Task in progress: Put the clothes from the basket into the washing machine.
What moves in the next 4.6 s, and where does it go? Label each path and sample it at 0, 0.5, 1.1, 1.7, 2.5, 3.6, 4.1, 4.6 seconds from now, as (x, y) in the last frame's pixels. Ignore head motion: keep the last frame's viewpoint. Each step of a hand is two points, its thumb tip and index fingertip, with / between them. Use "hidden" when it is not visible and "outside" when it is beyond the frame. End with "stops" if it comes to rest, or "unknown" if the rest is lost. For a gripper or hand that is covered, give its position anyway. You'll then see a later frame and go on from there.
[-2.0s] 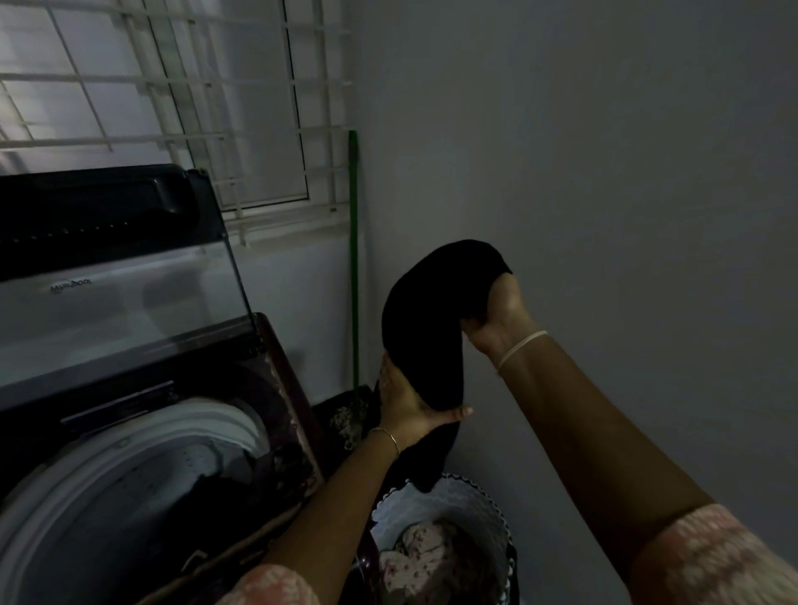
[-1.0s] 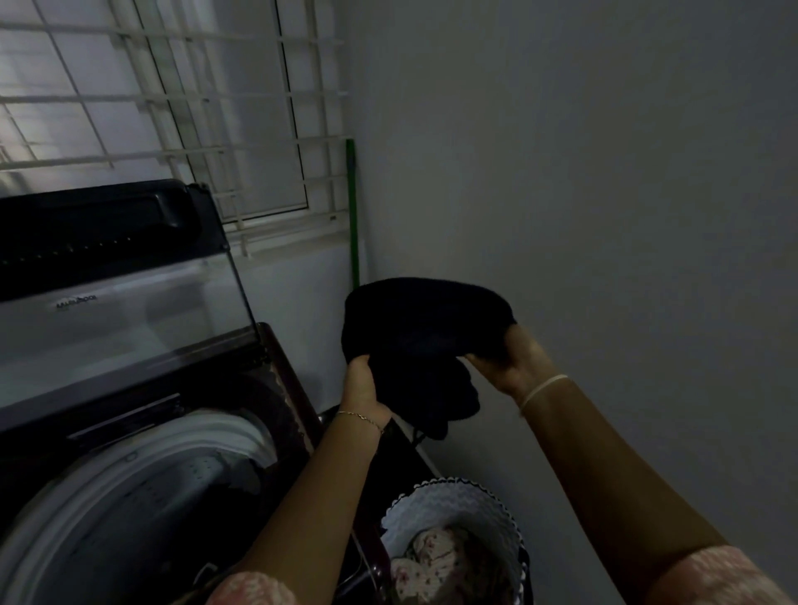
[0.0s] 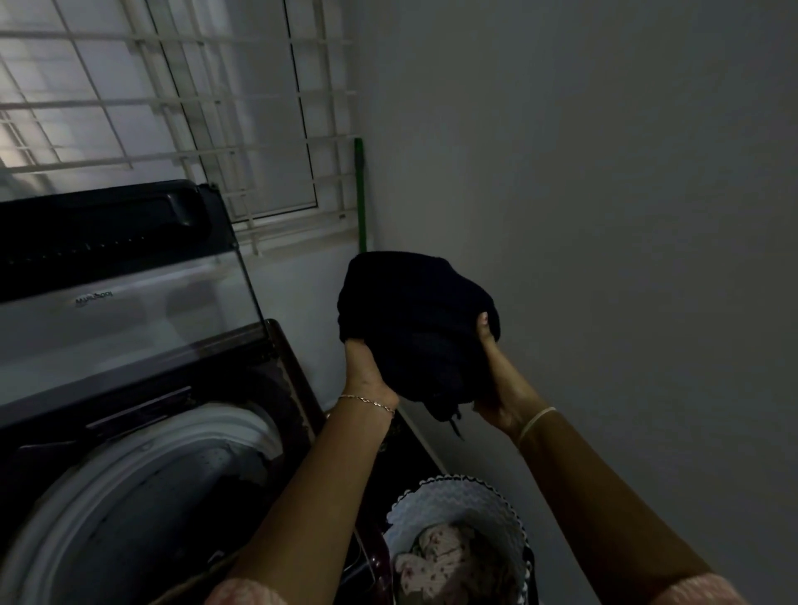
dark navy garment: (418, 324) (435, 332) (430, 304) (424, 334) (275, 395) (143, 519) (188, 535) (190, 538)
left hand: (369, 314)/(396, 307) (396, 321)/(418, 328) (390, 375)/(438, 401) (349, 299)/(393, 308) (198, 392)/(248, 383) (74, 495)/(114, 496) (134, 548)/(147, 555) (141, 544)/(141, 545)
right hand: (480, 308)/(452, 319) (488, 320)/(447, 323) (485, 290)/(442, 292) (477, 298)/(438, 309) (318, 344)/(279, 369) (143, 472)/(189, 467) (216, 512)/(226, 506) (228, 518)/(242, 509)

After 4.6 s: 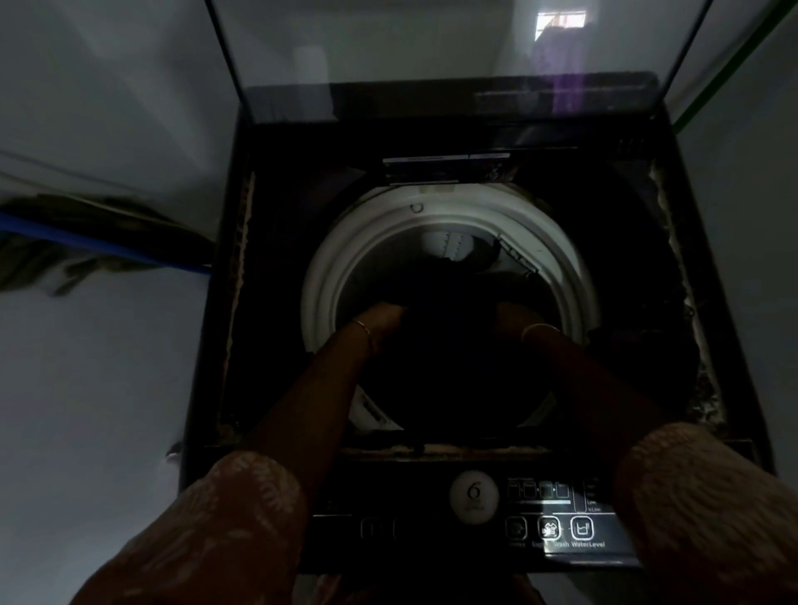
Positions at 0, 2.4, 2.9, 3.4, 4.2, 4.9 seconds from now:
pink striped garment: hidden hidden (584, 420) (664, 438) outside outside

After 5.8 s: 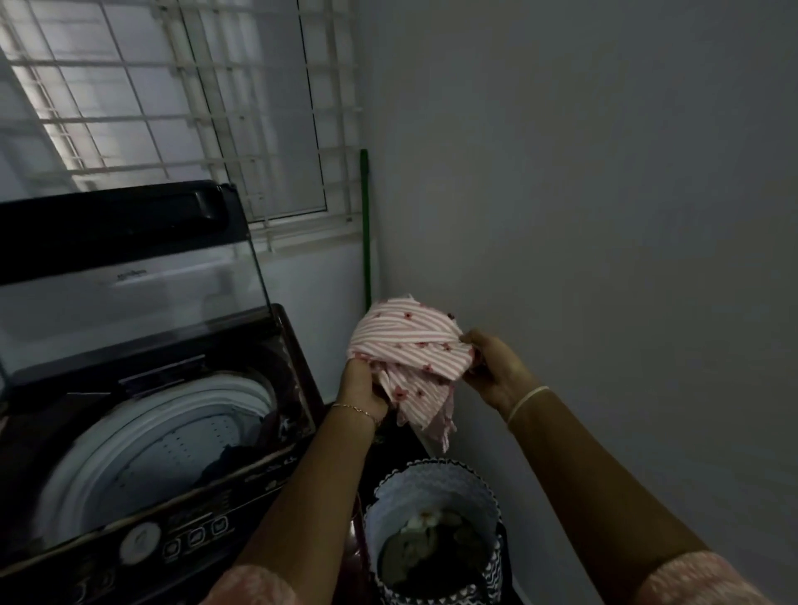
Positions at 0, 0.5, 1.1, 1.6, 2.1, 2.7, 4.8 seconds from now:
pink striped garment: (411, 352) (411, 324) (418, 298) (421, 317) (378, 346) (235, 367) (197, 481)
left hand: (377, 340)/(395, 338) (383, 313)/(403, 310) (423, 389)/(427, 374) (393, 328)/(419, 324) (354, 331)/(378, 327) (204, 353)/(239, 347) (183, 445)/(189, 446)
right hand: (459, 345)/(462, 344) (448, 309)/(410, 328) (436, 295)/(420, 296) (433, 307)/(417, 305) (386, 367)/(375, 357) (305, 342)/(253, 355) (215, 430)/(217, 434)

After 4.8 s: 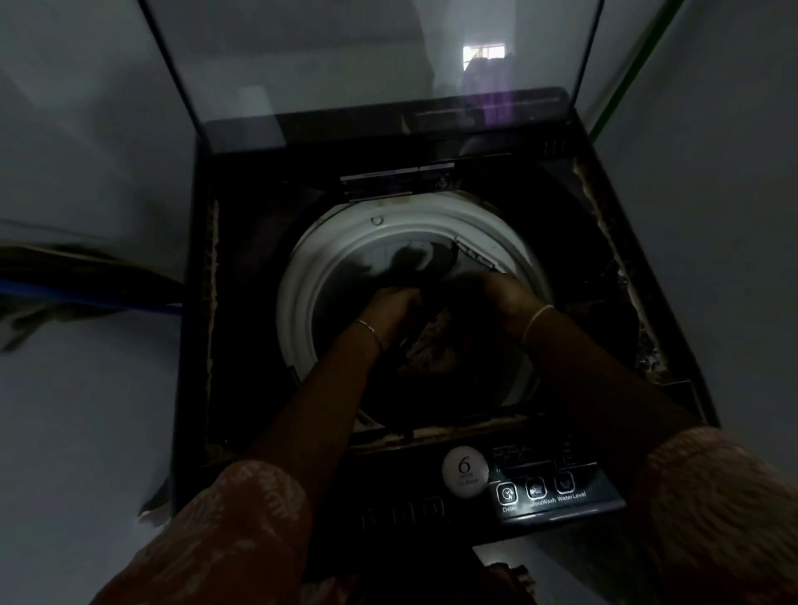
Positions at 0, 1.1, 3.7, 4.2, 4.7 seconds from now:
plain beige garment: (568, 418) (568, 418) (721, 398) outside outside
left hand: (420, 295)/(427, 298) outside outside outside outside
right hand: (459, 285)/(453, 286) outside (763, 444)/(775, 391) outside outside

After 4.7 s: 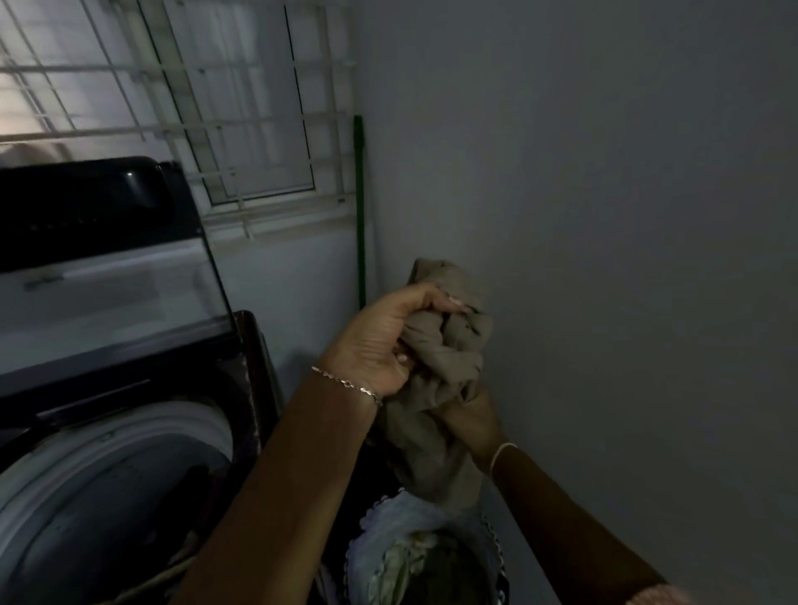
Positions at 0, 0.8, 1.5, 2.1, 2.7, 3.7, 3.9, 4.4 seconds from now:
plain beige garment: (440, 374) (412, 335) (397, 308) (379, 300) (384, 315) (366, 344) (308, 348) (67, 383)
left hand: (458, 309)/(468, 302) (344, 326)/(335, 319) (422, 354)/(391, 320) (385, 315)/(379, 303) (336, 303)/(384, 295) (315, 353)/(371, 371) (258, 360)/(328, 364) outside/(79, 404)
right hand: (419, 396)/(424, 371) (458, 290)/(451, 285) (397, 297)/(394, 284) (400, 299)/(398, 282) (432, 279)/(398, 300) (388, 323)/(363, 333) (339, 332)/(325, 334) (131, 374)/(120, 366)

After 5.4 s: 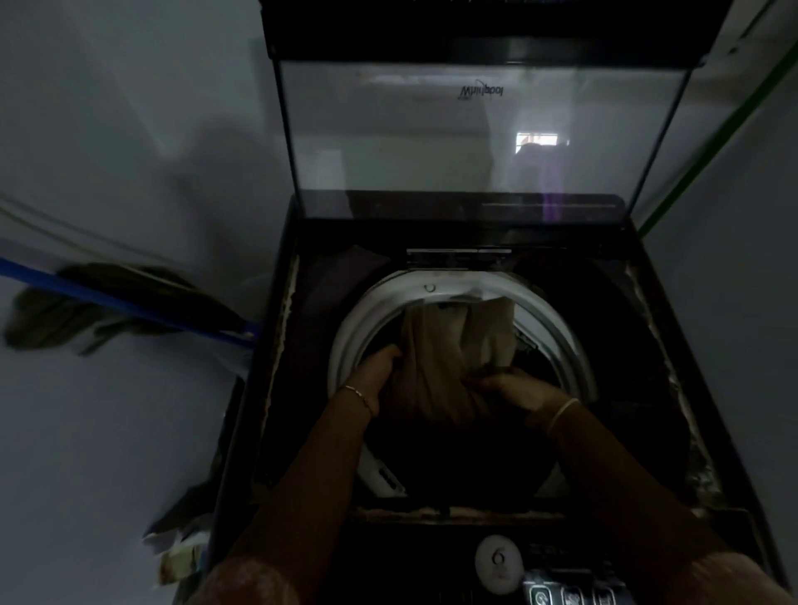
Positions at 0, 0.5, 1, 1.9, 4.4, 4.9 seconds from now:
plain beige garment: (449, 362) (415, 364) (416, 369) hidden hidden hidden
cream leaf-patterned garment: (633, 517) (633, 517) (633, 517) (633, 517) hidden (777, 575)
left hand: (409, 352)/(425, 360) (396, 348)/(402, 355) (392, 343)/(403, 349) outside unknown

